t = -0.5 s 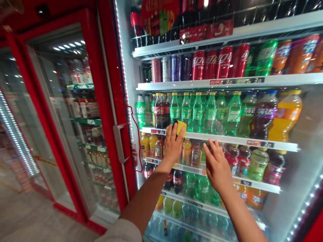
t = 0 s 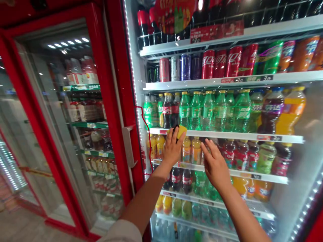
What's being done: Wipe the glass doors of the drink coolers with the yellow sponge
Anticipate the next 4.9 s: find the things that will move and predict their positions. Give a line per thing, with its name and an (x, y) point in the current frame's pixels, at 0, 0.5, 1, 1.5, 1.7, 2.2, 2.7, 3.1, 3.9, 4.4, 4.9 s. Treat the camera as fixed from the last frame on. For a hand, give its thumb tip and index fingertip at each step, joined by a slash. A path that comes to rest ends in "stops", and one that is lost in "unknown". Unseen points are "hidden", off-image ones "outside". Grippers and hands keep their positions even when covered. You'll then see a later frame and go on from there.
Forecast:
yellow sponge: (181, 132) (169, 136) (155, 138) (147, 134) (142, 127) (140, 124) (132, 113) (130, 101) (143, 121) (160, 119) (175, 111)
left hand: (178, 143)/(184, 132) (166, 146)/(172, 136) (155, 146)/(156, 135) (152, 142)/(149, 130) (148, 137)/(144, 126) (146, 135)/(141, 122) (138, 124)/(134, 111) (135, 112)/(133, 100) (143, 129)/(144, 118) (158, 127)/(161, 117) (171, 124)/(174, 111)
right hand: (209, 159)/(202, 143) (194, 153)/(185, 138) (178, 151)/(167, 139) (171, 149)/(160, 138) (169, 143)/(159, 132) (168, 146)/(157, 133) (160, 144)/(151, 132) (158, 142)/(148, 129) (169, 142)/(162, 129) (181, 143)/(175, 129) (192, 142)/(187, 127)

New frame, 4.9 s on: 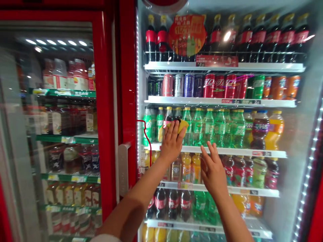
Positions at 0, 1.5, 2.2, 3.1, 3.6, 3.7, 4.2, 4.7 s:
yellow sponge: (183, 126) (191, 119) (215, 112) (232, 129) (251, 133) (243, 130) (268, 132) (280, 122)
left hand: (177, 140)/(183, 127) (195, 129)/(196, 114) (215, 126)/(222, 111) (227, 139)/(243, 126) (241, 144)/(263, 132) (237, 141)/(257, 128) (258, 142)/(279, 130) (276, 137)/(293, 122)
right hand: (203, 161)/(201, 145) (245, 160)/(246, 143) (243, 142)/(231, 133) (266, 148)/(256, 140) (278, 150)/(267, 143) (282, 150)/(270, 143) (295, 152)/(281, 143) (308, 153)/(293, 142)

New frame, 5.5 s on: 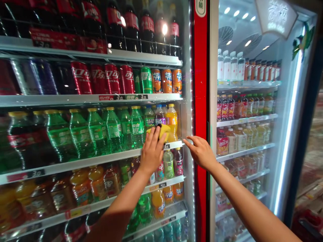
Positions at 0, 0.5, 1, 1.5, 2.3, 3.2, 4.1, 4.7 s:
yellow sponge: (163, 132) (182, 120) (187, 129) (190, 131) (184, 94) (183, 101) (151, 113) (136, 111)
left hand: (161, 145)/(168, 130) (179, 136)/(188, 121) (183, 142)/(193, 129) (187, 142)/(196, 128) (183, 112)/(188, 93) (179, 116)/(185, 100) (148, 127)/(154, 110) (134, 128)/(139, 110)
right hand: (192, 146)/(183, 141) (200, 138)/(192, 134) (204, 139)/(196, 134) (207, 135)/(200, 124) (204, 124)/(196, 114) (199, 120)/(192, 110) (175, 126)/(166, 116) (163, 134)/(149, 121)

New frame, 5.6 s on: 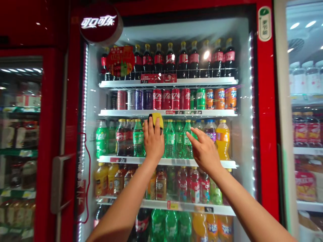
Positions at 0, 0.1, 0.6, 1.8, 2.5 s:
yellow sponge: (156, 120) (161, 124) (151, 128) (131, 129) (108, 113)
left hand: (162, 132)/(161, 117) (165, 135)/(165, 120) (154, 139)/(156, 126) (128, 140)/(132, 128) (108, 125)/(110, 113)
right hand: (196, 145)/(186, 134) (195, 143)/(185, 134) (182, 146)/(171, 138) (147, 144)/(141, 135) (129, 145)/(124, 138)

